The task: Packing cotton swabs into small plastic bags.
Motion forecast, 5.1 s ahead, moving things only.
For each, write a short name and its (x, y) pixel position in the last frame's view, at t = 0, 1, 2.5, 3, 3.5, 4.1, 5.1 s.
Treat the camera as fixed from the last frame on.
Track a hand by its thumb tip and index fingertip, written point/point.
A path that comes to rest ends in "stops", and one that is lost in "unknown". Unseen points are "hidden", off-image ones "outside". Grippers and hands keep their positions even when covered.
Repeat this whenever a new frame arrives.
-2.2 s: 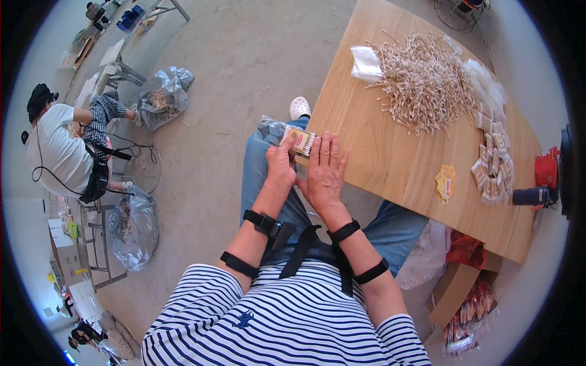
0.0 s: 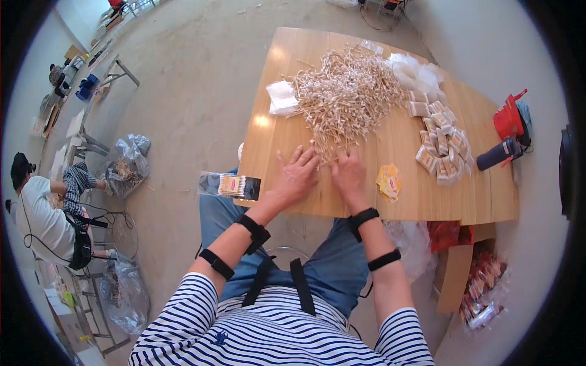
left hand: (313, 180)/(315, 158) (290, 202)/(295, 179) (300, 231)/(304, 193) (287, 232)/(286, 201) (296, 232)/(294, 195) (307, 232)/(309, 189) (312, 229)/(312, 186)
right hand: (333, 164)/(338, 153) (314, 159)/(314, 158) (307, 185)/(306, 182) (313, 191)/(310, 188) (307, 194)/(309, 193) (349, 189)/(352, 187) (320, 167)/(321, 166)

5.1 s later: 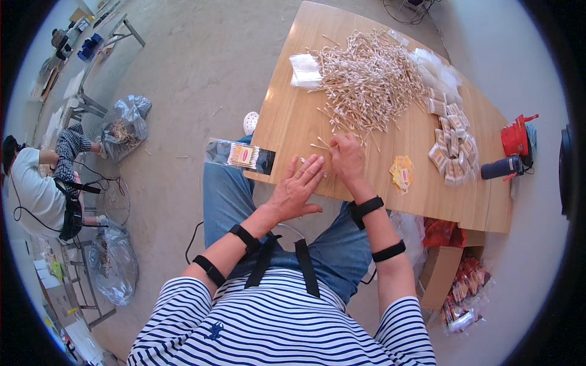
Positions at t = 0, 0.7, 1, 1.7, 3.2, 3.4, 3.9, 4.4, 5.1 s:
right hand: (333, 148)/(333, 147) (326, 161)/(326, 161) (350, 133)/(352, 130) (354, 135)/(355, 135) (332, 145)/(332, 142) (334, 130)/(332, 128) (327, 141)/(328, 140) (325, 157)/(326, 157) (326, 157)/(326, 157)

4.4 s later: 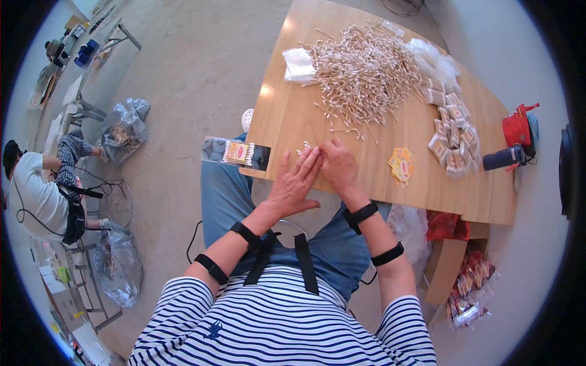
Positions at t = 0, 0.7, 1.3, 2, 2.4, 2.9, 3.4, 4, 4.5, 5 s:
right hand: (323, 151)/(324, 151) (324, 151)/(324, 151) (336, 126)/(337, 123) (340, 140)/(337, 141) (336, 140)/(336, 140) (330, 117)/(335, 119) (333, 141)/(334, 141) (342, 140)/(344, 140) (330, 141)/(331, 138) (326, 147)/(327, 145)

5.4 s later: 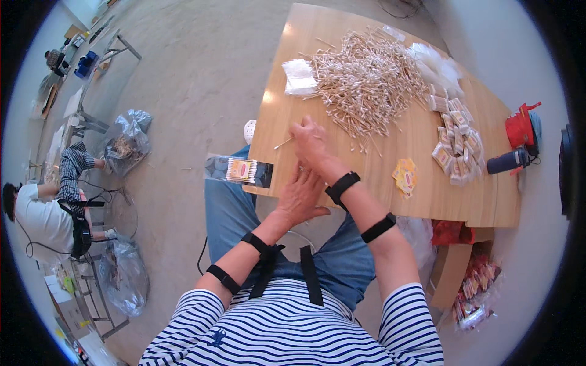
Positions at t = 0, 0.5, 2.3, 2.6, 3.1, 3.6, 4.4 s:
right hand: (300, 139)/(297, 134) (334, 161)/(335, 159) (353, 126)/(355, 109) (348, 121)/(344, 106) (342, 140)/(338, 136) (347, 147)/(345, 144) (382, 132)/(389, 122)

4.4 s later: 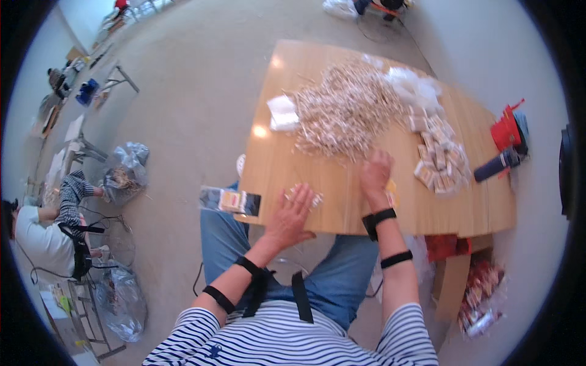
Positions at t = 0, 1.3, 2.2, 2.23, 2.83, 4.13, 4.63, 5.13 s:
left hand: (311, 239)/(311, 192) (306, 221)/(309, 194) (301, 218)/(304, 192) (300, 218)/(303, 192) (284, 186)/(283, 168) (297, 194)/(298, 177) (278, 179)/(289, 169) (284, 184)/(290, 171)
right hand: (366, 161)/(373, 152) (313, 238)/(325, 200) (310, 229)/(318, 190) (308, 229)/(314, 190) (293, 234)/(304, 190) (289, 234)/(303, 193) stops

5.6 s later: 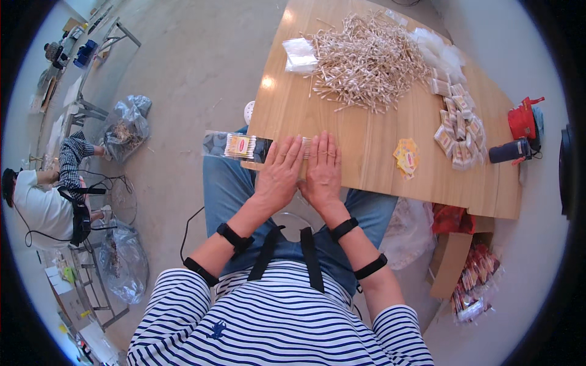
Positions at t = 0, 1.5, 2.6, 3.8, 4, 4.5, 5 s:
left hand: (296, 182)/(303, 145) (296, 185)/(309, 139) (293, 128)/(302, 116) (297, 178)/(306, 135) (295, 177)/(306, 135) (292, 183)/(304, 136) (295, 183)/(305, 134)
right hand: (302, 178)/(317, 138) (319, 186)/(328, 139) (296, 185)/(314, 138) (307, 173)/(315, 137) (306, 167)/(313, 136) (329, 166)/(347, 138) (399, 159)/(420, 154)

